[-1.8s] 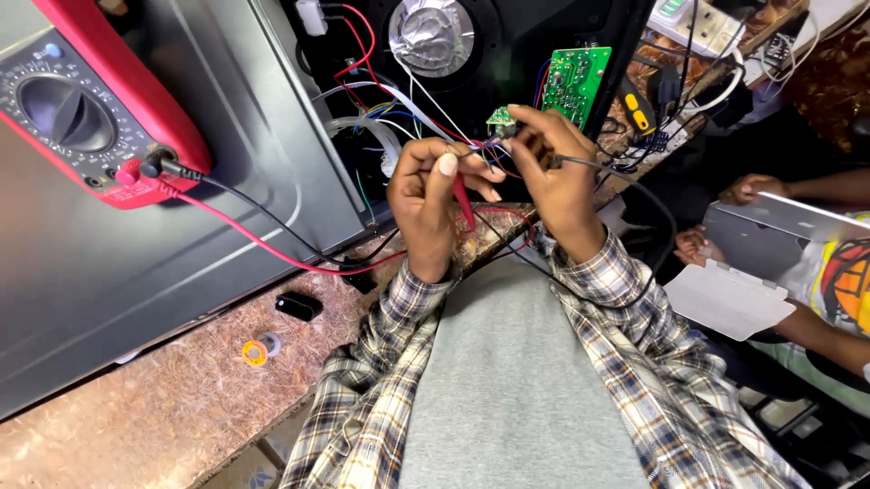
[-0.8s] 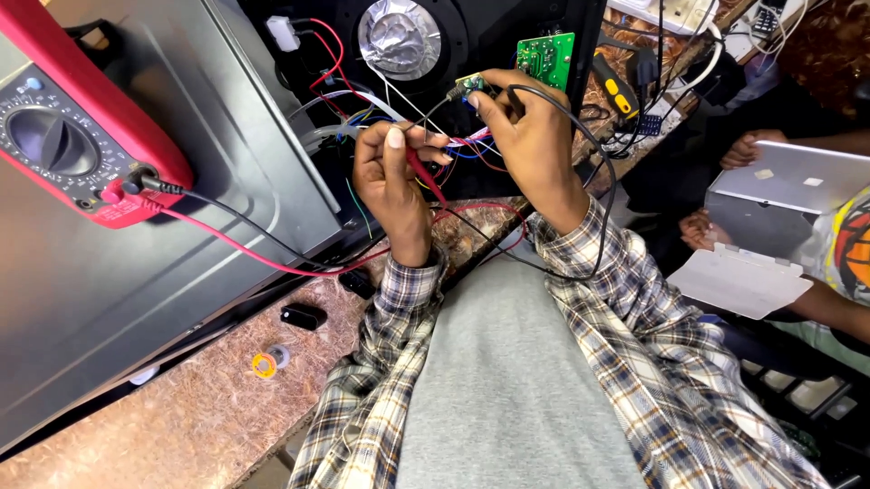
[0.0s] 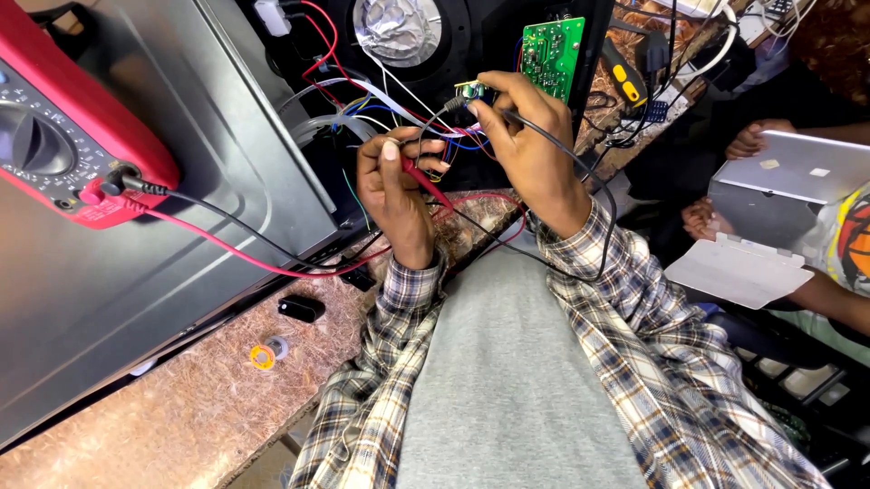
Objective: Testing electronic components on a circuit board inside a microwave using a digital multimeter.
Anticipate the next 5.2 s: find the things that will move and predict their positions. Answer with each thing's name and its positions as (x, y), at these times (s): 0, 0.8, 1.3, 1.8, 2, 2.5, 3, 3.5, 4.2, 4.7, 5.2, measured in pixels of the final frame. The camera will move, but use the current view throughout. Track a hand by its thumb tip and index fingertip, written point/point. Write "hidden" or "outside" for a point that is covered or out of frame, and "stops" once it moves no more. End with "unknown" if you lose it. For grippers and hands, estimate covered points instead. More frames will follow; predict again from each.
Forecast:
red multimeter probe: (426, 183) (460, 202) (462, 206) (451, 208) (448, 208) (456, 212) (460, 207) (460, 207) (451, 209) (447, 202) (453, 229)
black multimeter probe: (503, 113) (497, 159) (539, 157) (581, 88) (583, 98) (573, 100) (580, 117) (584, 117) (577, 115) stops
small green circuit board: (472, 91) (482, 115) stops
left hand: (387, 146)/(398, 143) (430, 164)/(439, 162) (434, 167)/(441, 166) (432, 169)/(439, 171) (431, 170)/(439, 171) (440, 173)/(447, 171) (439, 173)/(446, 166) (439, 174)/(446, 165) (437, 175)/(444, 169) (443, 181)/(446, 174) (447, 183)/(455, 176)
right hand: (474, 104)/(480, 78) (493, 142)/(482, 104) (526, 148)/(521, 103) (596, 102)/(584, 80) (547, 101)/(572, 87) (549, 107)/(554, 99) (559, 121)/(561, 112) (527, 133)/(537, 121) (519, 134)/(529, 126) stops

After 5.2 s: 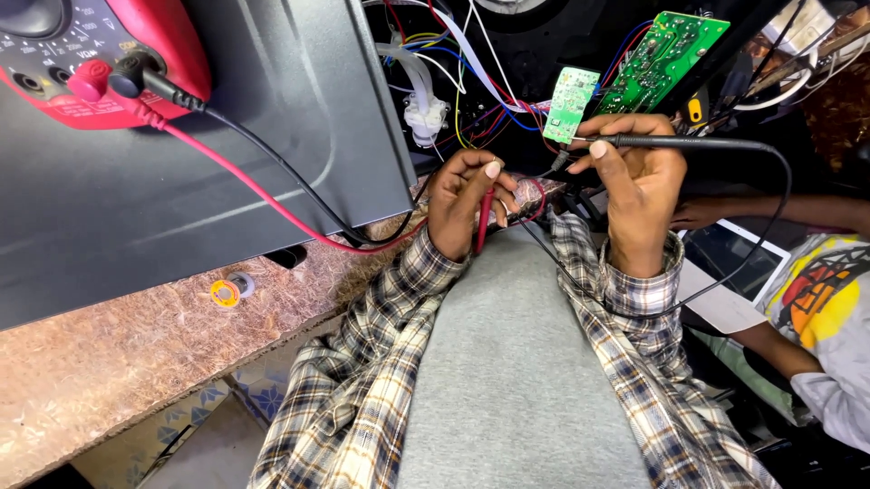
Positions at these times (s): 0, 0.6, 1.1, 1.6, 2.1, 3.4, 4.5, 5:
left hand: (492, 166)/(500, 160) (495, 182)/(515, 165) (499, 186)/(513, 163) (495, 184)/(509, 160) (491, 179)/(506, 157) (498, 207)/(505, 192) (513, 210)/(523, 197) (509, 207)/(521, 195)

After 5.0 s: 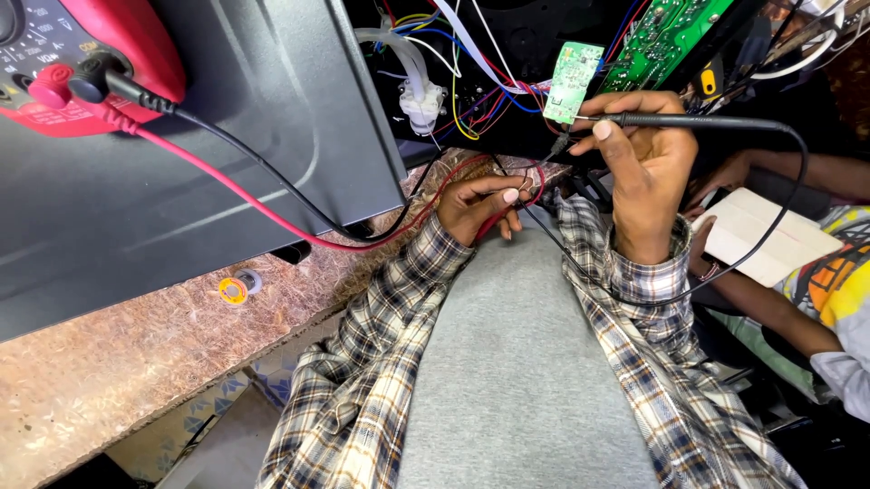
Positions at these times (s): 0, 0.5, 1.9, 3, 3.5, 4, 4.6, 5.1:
red multimeter probe: (493, 220) (494, 220) hidden outside outside outside outside outside
black multimeter probe: (670, 121) (669, 125) (660, 141) (664, 144) (662, 145) (664, 145) (668, 144) (678, 134)
left hand: (512, 195)/(524, 183) (512, 195)/(522, 179) outside (8, 86)/outside (15, 92)/outside (7, 90)/outside (9, 88)/outside outside
right hand: (599, 119)/(614, 109) (600, 124)/(613, 114) (605, 142)/(610, 130) (601, 145)/(607, 133) (600, 145)/(607, 133) (600, 147)/(607, 134) (601, 144)/(607, 131) (608, 138)/(618, 123)

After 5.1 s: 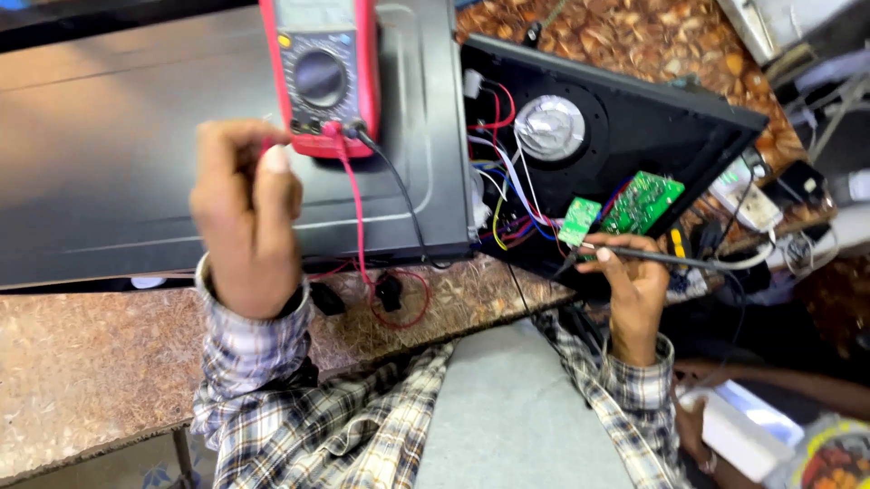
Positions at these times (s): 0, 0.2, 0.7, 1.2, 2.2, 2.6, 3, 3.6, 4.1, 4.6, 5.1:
red multimeter probe: (264, 152) (434, 339) (502, 316) (493, 313) (495, 313) (496, 316) stops
left hand: (275, 161)/(284, 147) (425, 346)/(442, 341) (515, 295)/(518, 296) (509, 293)/(516, 279) (514, 293)/(523, 283) (515, 297)/(525, 285) (514, 300)/(526, 286) (517, 302)/(527, 291) stops

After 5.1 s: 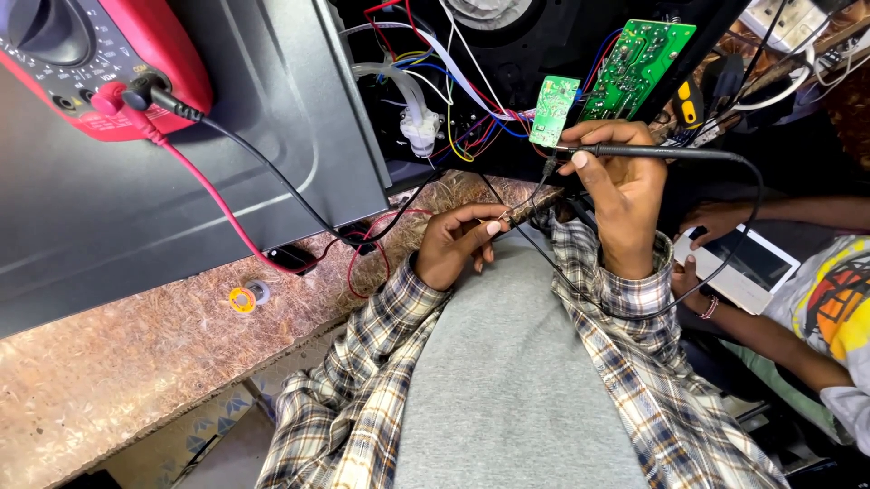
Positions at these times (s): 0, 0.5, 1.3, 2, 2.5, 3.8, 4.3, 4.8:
red multimeter probe: (474, 250) (476, 252) (477, 252) (477, 251) (479, 251) (486, 253) (492, 248) (494, 247)
left hand: (495, 226)/(506, 210) (498, 231)/(509, 208) (499, 230)/(509, 211) (498, 229)/(508, 210) (499, 228)/(508, 209) (514, 235)/(528, 207) (523, 226)/(537, 202) (526, 225)/(539, 202)

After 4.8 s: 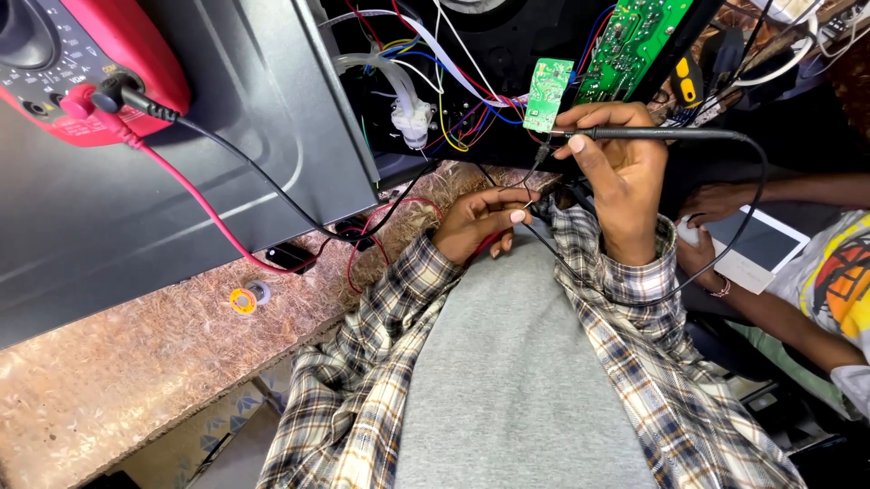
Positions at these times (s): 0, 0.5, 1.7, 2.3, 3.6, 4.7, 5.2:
red multimeter probe: (489, 240) (489, 239) (489, 239) (489, 238) (489, 240) (478, 239) (483, 218)
black multimeter probe: (642, 133) (640, 134) (639, 136) (641, 132) (641, 134) (600, 161) (596, 138)
small green circuit board: (548, 95) (548, 95) (548, 95) (548, 95) (548, 95) (551, 83) (541, 74)
left hand: (521, 217)/(534, 193) (519, 215)/(531, 195) (516, 214)/(529, 195) (517, 214)/(529, 195) (517, 216)/(530, 198) (496, 216)/(510, 197) (494, 188)/(509, 162)
right hand: (573, 132)/(582, 123) (573, 133)/(583, 124) (572, 133)/(581, 125) (575, 129)/(586, 120) (574, 130)/(584, 122) (555, 109)/(551, 79) (552, 84)/(550, 51)

